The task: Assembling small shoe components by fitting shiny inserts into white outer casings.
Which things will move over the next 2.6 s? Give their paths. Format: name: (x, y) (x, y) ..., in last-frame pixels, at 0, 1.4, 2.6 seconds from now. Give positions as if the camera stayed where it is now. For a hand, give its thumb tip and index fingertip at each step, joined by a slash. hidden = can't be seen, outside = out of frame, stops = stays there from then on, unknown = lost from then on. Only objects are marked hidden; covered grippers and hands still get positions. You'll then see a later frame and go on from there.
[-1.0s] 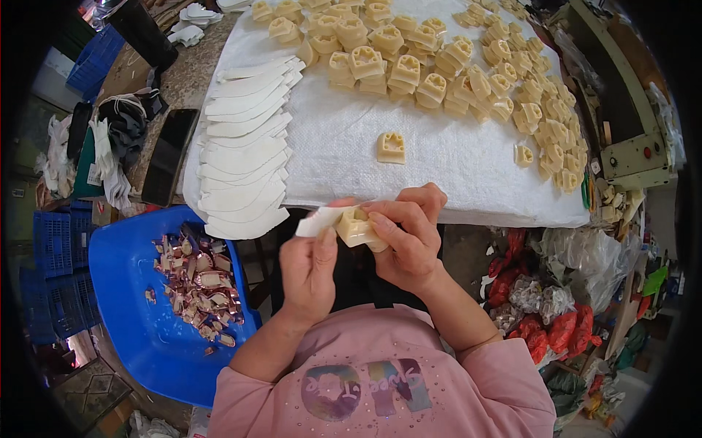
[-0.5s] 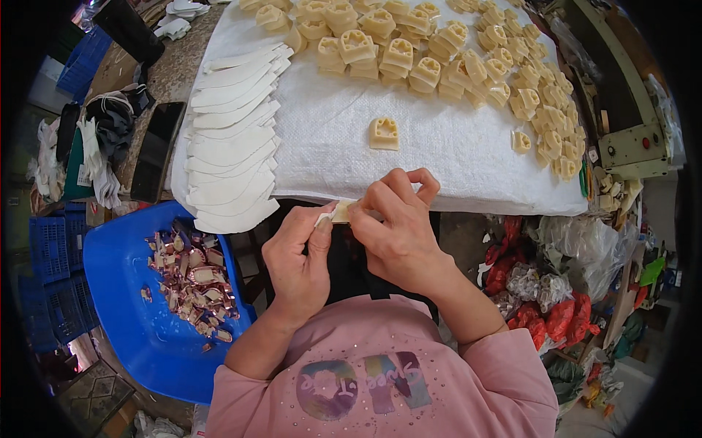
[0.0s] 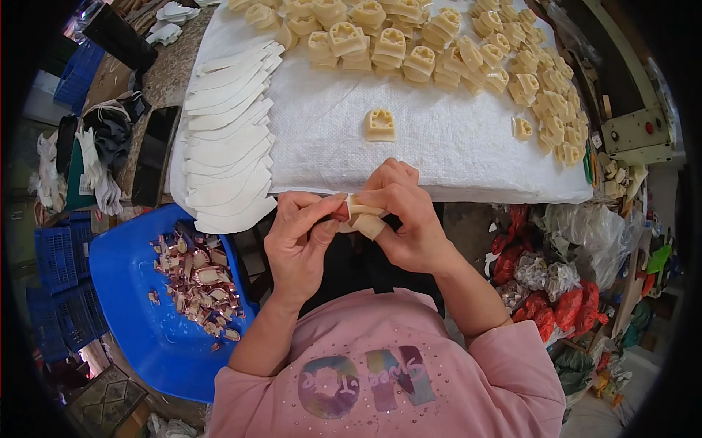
beige plastic heel block: (361, 211) (366, 226) (349, 212)
white wrap strip with shiny pink face: (343, 209) (369, 213) (322, 211)
left hand: (336, 220)/(336, 195) (352, 237)/(354, 237) (342, 213)/(333, 199)
right hand: (367, 223)/(358, 212) (404, 218)/(379, 209) (372, 195)/(357, 173)

